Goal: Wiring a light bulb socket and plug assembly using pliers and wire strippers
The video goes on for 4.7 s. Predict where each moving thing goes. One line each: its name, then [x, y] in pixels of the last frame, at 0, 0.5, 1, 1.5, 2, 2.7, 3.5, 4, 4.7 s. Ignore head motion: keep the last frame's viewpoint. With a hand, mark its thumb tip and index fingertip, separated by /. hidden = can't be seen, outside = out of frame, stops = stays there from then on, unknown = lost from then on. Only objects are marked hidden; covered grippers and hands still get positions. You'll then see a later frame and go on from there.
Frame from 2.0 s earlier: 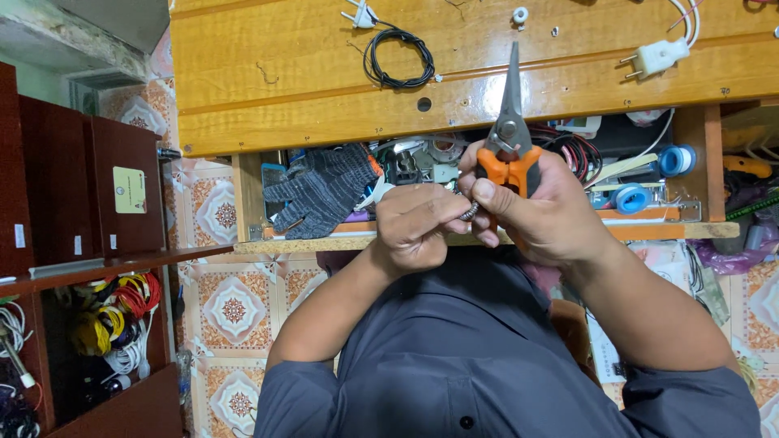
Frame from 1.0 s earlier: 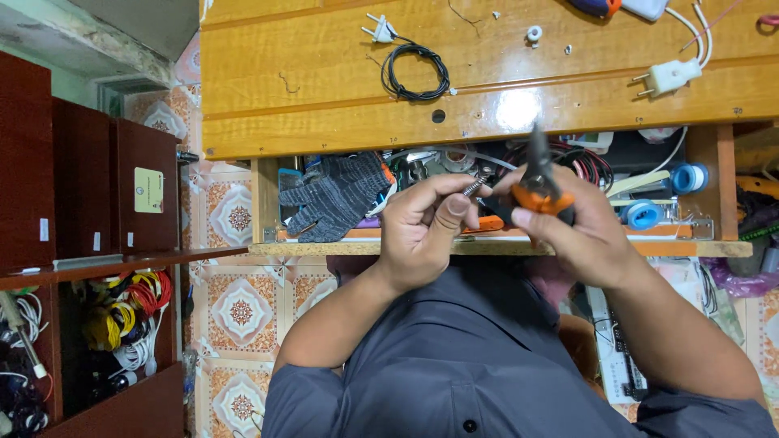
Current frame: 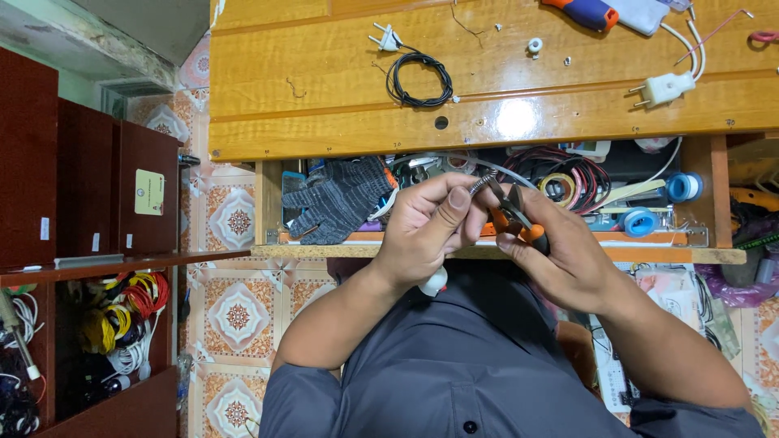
orange-handled snips: [515, 219] [516, 222] [545, 207] [556, 196] [557, 197] [554, 200] [550, 205] [575, 221] [554, 219]
white bulb socket with flexible metal neck: [475, 189] [475, 190] [482, 199] [468, 214] [463, 221] [458, 222] [436, 223] [447, 217] [439, 218]
left hand: [463, 188]/[490, 195] [466, 189]/[495, 197] [478, 211]/[491, 190] [490, 217]/[501, 194] [492, 218]/[505, 201] [496, 213]/[497, 207] [495, 214]/[495, 211] [504, 226]/[514, 215] [493, 223]/[496, 213]
right hand: [502, 239]/[491, 195] [503, 243]/[490, 198] [533, 218]/[526, 170] [591, 183]/[546, 150] [594, 183]/[548, 152] [590, 192]/[557, 163] [578, 203]/[560, 173] [570, 233]/[549, 214] [576, 226]/[546, 177]

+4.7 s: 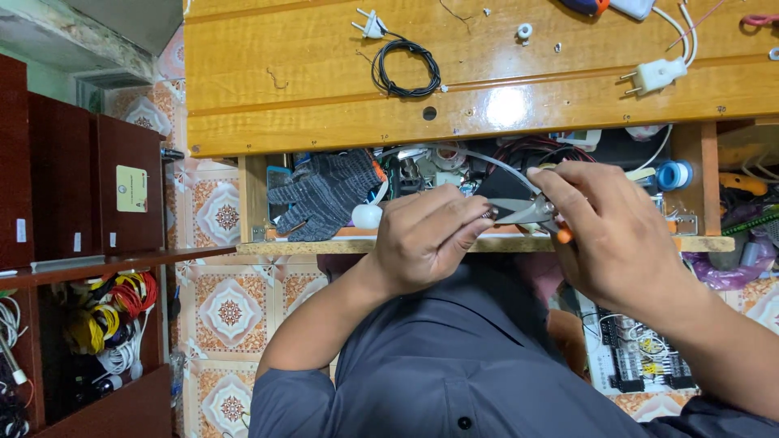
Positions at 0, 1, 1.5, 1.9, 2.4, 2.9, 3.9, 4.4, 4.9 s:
orange-handled snips: [545, 213] [525, 201] [506, 220] [549, 197] [534, 206] [527, 207] [503, 252] [500, 274] [501, 279]
white bulb socket with flexible metal neck: [428, 215] [409, 211] [415, 201] [401, 205] [407, 200] [404, 204] [420, 208] [436, 217] [468, 228]
left hand: [484, 220]/[487, 209] [480, 198]/[482, 179] [480, 193]/[475, 181] [472, 191]/[468, 176] [468, 207]/[470, 184] [471, 202]/[471, 185] [468, 225]/[478, 209] [464, 240]/[473, 226] [478, 237]/[482, 229]
right hand: [568, 219]/[538, 170] [533, 217]/[525, 178] [491, 232]/[482, 210] [535, 205]/[524, 166] [521, 213]/[517, 166] [519, 212]/[514, 165] [503, 278]/[476, 277] [510, 295]/[474, 299] [513, 302]/[479, 309]

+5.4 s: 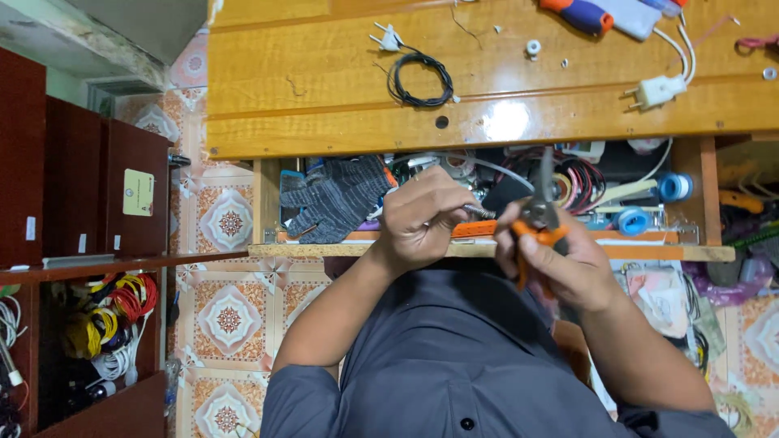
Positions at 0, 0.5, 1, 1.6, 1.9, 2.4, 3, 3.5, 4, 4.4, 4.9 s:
orange-handled snips: [539, 225] [519, 55] [505, 66] stops
white bulb socket with flexible metal neck: [469, 209] [428, 101] [420, 44] [432, 65] [462, 57] [447, 46] [456, 47] [462, 66] [466, 72] [469, 78] [472, 79]
left hand: [475, 214]/[483, 204] [487, 111]/[490, 92] [482, 51]/[487, 46] [479, 69]/[478, 54] [450, 59]/[447, 55] [430, 36]/[432, 21] [437, 40]/[438, 20] [478, 70]/[466, 27] [476, 77]/[470, 50] [479, 85]/[471, 56] [480, 85]/[472, 58]
right hand: [521, 244]/[502, 219] [513, 81]/[518, 34] [507, 81]/[514, 34] [497, 67]/[496, 68] [518, 59]/[521, 50] [490, 79]/[497, 76] [500, 76]/[504, 67] [500, 72]/[500, 70] [497, 75]/[494, 72] [498, 83]/[497, 80] [500, 79]/[505, 73]

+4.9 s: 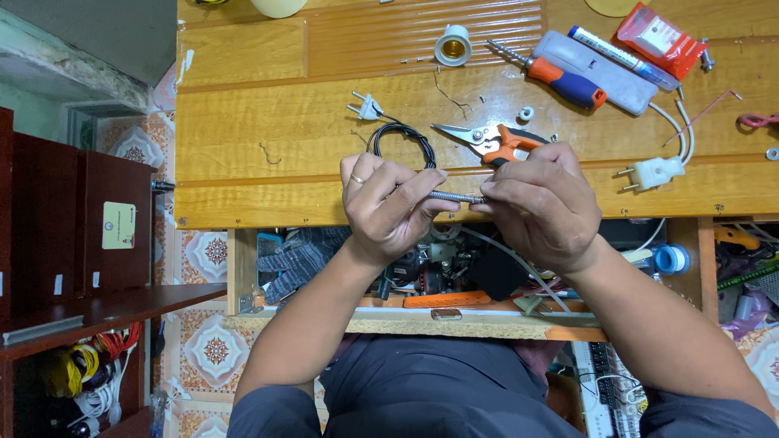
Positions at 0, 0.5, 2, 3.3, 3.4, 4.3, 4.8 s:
white bulb socket with flexible metal neck: [448, 196] [454, 196] [515, 220] [609, 340] [612, 341] [590, 336] [591, 337]
left hand: [456, 204]/[448, 173] [459, 204]/[453, 173] [513, 232]/[513, 225] [666, 377]/[677, 372] [674, 380]/[684, 372] [636, 342]/[646, 336] [634, 337]/[650, 328]
right hand: [479, 201]/[485, 189] [483, 197]/[488, 188] outside [692, 365]/[676, 361] [690, 362]/[679, 359] [694, 364]/[684, 355] [696, 360]/[687, 353]

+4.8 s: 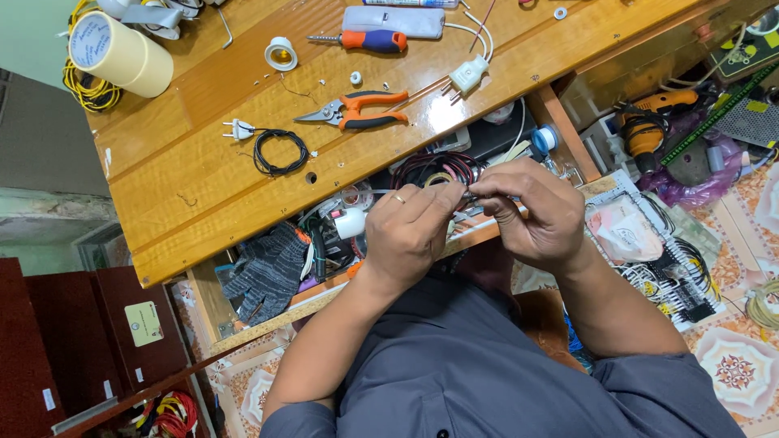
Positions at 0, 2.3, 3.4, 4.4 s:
white bulb socket with flexible metal neck: [411, 212] [119, 405] [139, 370] [148, 348]
green and black pliers: hidden hidden [318, 245] [346, 295]
left hand: [452, 199]/[464, 187] [117, 410]/[116, 398] [133, 378]/[139, 357] [167, 360]/[185, 332]
right hand: [479, 190]/[474, 188] [624, 166]/[626, 147] [311, 261]/[315, 237] [362, 337]/[331, 301]

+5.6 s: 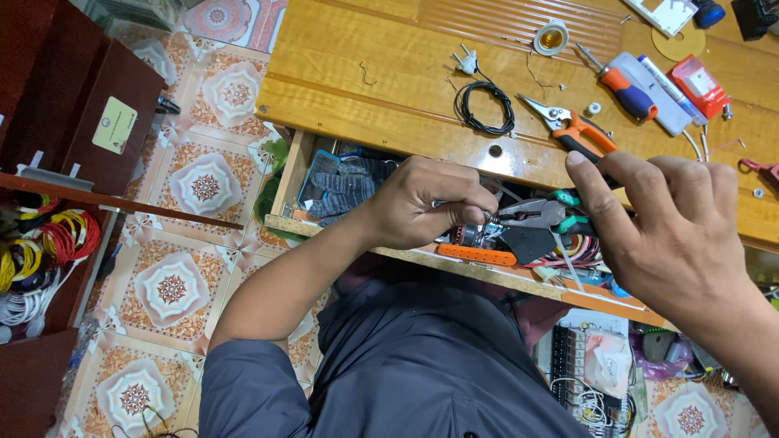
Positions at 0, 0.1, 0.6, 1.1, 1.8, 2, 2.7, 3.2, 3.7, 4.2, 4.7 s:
white bulb socket with flexible metal neck: [484, 215] [485, 217] [503, 212] [465, 201] [505, 231] [518, 224] [566, 236] [525, 199] [567, 204] [555, 209] [554, 213]
green and black pliers: [560, 213] [562, 217] [569, 224] [552, 254] [537, 279] [534, 277] [559, 306] [601, 369] [588, 228] [563, 234] [565, 239]
left hand: [487, 214]/[491, 218] [489, 214]/[491, 222] [503, 203]/[501, 213] [526, 211]/[522, 205] [493, 216]/[498, 228] [519, 212]/[524, 214] [563, 211]/[572, 232] [549, 194]/[570, 207] [555, 204]/[566, 196] [538, 205]/[552, 208] [535, 211]/[552, 212]
right hand: [597, 188]/[575, 155] [615, 195]/[574, 158] [614, 224]/[595, 198] [548, 273]/[548, 269] [517, 291]/[517, 289] [530, 298]/[505, 308] [588, 332]/[542, 355] [614, 398]/[562, 407] [565, 241]/[583, 193] [541, 241]/[549, 210] [544, 241]/[551, 208]

